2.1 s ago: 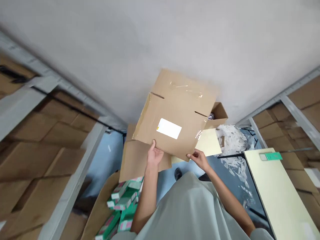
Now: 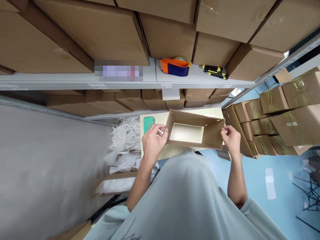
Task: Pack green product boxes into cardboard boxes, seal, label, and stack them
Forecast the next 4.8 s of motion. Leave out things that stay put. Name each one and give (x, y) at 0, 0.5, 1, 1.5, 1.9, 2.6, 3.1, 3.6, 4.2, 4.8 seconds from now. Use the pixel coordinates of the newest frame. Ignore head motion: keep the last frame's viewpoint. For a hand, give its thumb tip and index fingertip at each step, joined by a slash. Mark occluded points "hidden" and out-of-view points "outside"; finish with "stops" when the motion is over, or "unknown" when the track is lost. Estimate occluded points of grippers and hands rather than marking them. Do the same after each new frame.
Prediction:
small brown cardboard box with white label: (194, 130) (195, 120) (194, 115) (195, 112) (197, 120) (197, 116) (200, 119) (203, 117) (203, 118) (198, 119)
left hand: (167, 130)/(166, 130) (168, 129)/(168, 129) (169, 127)/(168, 128) (171, 125)/(171, 125) (176, 127)/(174, 126) (185, 129)/(186, 119) (187, 129)/(189, 120) (209, 102)/(209, 104) (186, 123)/(183, 118) (187, 119)/(182, 108)
right hand: (222, 130)/(222, 131) (209, 103)/(212, 106) (205, 96)/(207, 99) (203, 93)/(207, 96) (214, 110)/(214, 111) (220, 120)/(217, 115) (223, 123)/(219, 117) (224, 124)/(219, 118) (219, 120)/(211, 124) (213, 113)/(220, 104)

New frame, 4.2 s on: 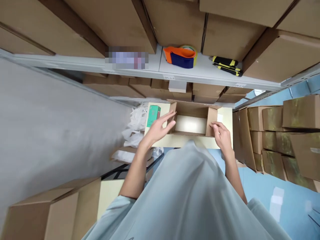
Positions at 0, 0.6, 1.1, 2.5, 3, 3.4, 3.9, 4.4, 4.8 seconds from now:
small brown cardboard box with white label: (193, 120) (189, 120) (187, 119) (180, 125) stops
orange and blue tape dispenser: (180, 56) (180, 56) (180, 56) (180, 56) (177, 53) (177, 94) (185, 112) (192, 118) (201, 123)
left hand: (175, 121)/(177, 115) (182, 117)/(179, 103) (179, 116)/(176, 114) (178, 84)/(181, 74) (172, 88)/(173, 92) (166, 115)/(168, 113) (174, 130)/(177, 127) (159, 126)/(159, 109) (167, 132)/(173, 133)
right hand: (215, 125)/(208, 127) (212, 115)/(224, 107) (207, 119)/(213, 110) (184, 75)/(183, 59) (182, 60)/(183, 52) (174, 107)/(177, 100) (175, 126)/(176, 122) (191, 134)/(190, 132) (203, 132)/(200, 135)

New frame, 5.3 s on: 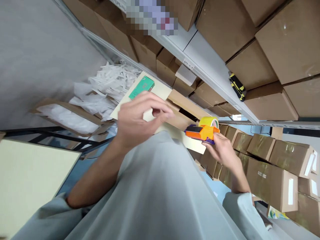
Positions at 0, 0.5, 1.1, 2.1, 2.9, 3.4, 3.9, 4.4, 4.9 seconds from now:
orange and blue tape dispenser: (203, 131) (198, 121) (188, 114) (190, 113) (234, 142) (224, 138) (213, 138) (231, 100) (214, 63)
left hand: (173, 111)/(169, 115) (165, 102)/(160, 103) (160, 99)/(156, 101) (170, 105)/(167, 103) (174, 105)/(167, 103) unknown
right hand: (204, 143)/(208, 144) (202, 128)/(204, 131) (193, 121)/(199, 127) (193, 121)/(199, 129) (236, 149)/(235, 153) (222, 142)/(223, 147) (212, 142)/(211, 143) (225, 109)/(227, 105) (216, 71)/(217, 67)

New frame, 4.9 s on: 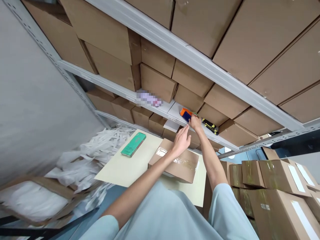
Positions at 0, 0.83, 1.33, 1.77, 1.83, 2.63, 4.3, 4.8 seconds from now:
small brown cardboard box with white label: (174, 161) (179, 159) (174, 156) (165, 164) (165, 163) (169, 153) (170, 158) (106, 195)
left hand: (189, 135)/(191, 125) (169, 154)/(160, 151) (150, 162)/(149, 157) (137, 176)/(142, 173) (138, 172)/(143, 169) (142, 154)/(146, 154) (145, 158)/(146, 155) outside/(44, 237)
right hand: (190, 119)/(191, 117) (192, 163)/(197, 162) (191, 170)/(193, 167) (178, 180)/(181, 180) (180, 177)/(182, 178) (194, 168)/(187, 168) (187, 167)/(185, 172) unknown

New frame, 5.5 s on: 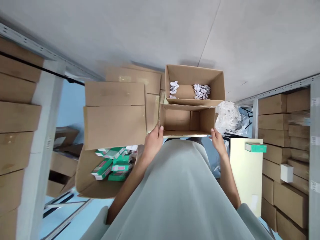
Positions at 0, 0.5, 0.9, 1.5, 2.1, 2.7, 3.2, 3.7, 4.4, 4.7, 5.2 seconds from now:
small brown cardboard box with white label: (187, 121) (187, 118) (187, 118) (187, 118) (187, 118) (187, 118) (187, 118) (187, 118) (187, 118) (187, 118) (198, 133)
crumpled white paper wad: hidden hidden (205, 107) (211, 105) (186, 130) stops
crumpled printed paper wad: hidden hidden (188, 98) (188, 98) (188, 98) (194, 97) (179, 121) stops
crumpled printed paper wad: hidden hidden hidden hidden hidden (191, 95) (191, 95) (191, 100) (202, 113) (250, 189) (250, 189)
left hand: (161, 127)/(161, 124) (173, 104)/(175, 91) (170, 104)/(176, 100) (171, 102)/(176, 101) (169, 103)/(176, 100) (169, 102)/(176, 101) (170, 103)/(176, 100) (169, 102)/(175, 102) (170, 105)/(175, 91) (166, 118)/(154, 100) (173, 132)/(171, 128)
right hand: (212, 128)/(207, 129) (210, 94)/(212, 90) (205, 104)/(206, 101) (214, 98)/(215, 95) (193, 96)/(192, 94) (198, 91)/(195, 89) (201, 101)/(199, 100) (188, 99)/(188, 98) (203, 119)/(205, 112) (210, 127)/(215, 124) (222, 150)/(218, 152)

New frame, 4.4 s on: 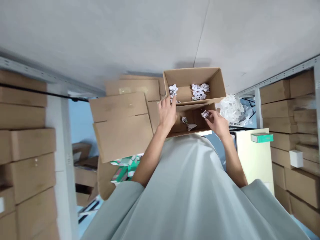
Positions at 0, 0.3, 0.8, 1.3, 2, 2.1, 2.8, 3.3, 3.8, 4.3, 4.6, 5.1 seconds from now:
small brown cardboard box with white label: (191, 120) (191, 120) (204, 133) (264, 174) (278, 179) (278, 178) (279, 177) (279, 177) (279, 177) (279, 177) (278, 176) (273, 174)
green product box: (262, 137) (262, 137) (262, 137) (262, 137) (262, 137) (262, 137) (254, 134) (284, 155) (247, 163) (240, 159) stops
crumpled printed paper wad: (206, 114) (260, 177) (260, 177) (260, 177) (260, 177) (260, 177) (260, 177) (260, 177) hidden hidden hidden hidden
left hand: (174, 111)/(177, 96) (172, 124)/(158, 109) (181, 136)/(178, 133) (250, 160)/(250, 157) (269, 161)/(269, 159) (271, 160)/(268, 158) (256, 142)/(258, 133) (306, 170)/(315, 164) (264, 169)/(267, 169) (277, 175)/(278, 174) (278, 161)/(277, 156) (268, 158)/(267, 158)
right hand: (208, 120)/(208, 112) (215, 126)/(220, 122) (230, 146)/(225, 148) (273, 198)/(262, 196) (278, 204)/(269, 200) (278, 202)/(269, 199) (296, 208)/(284, 203) (317, 210)/(316, 206) (275, 182)/(270, 177) (286, 196)/(281, 194) (280, 200)/(274, 202) (274, 199)/(269, 199)

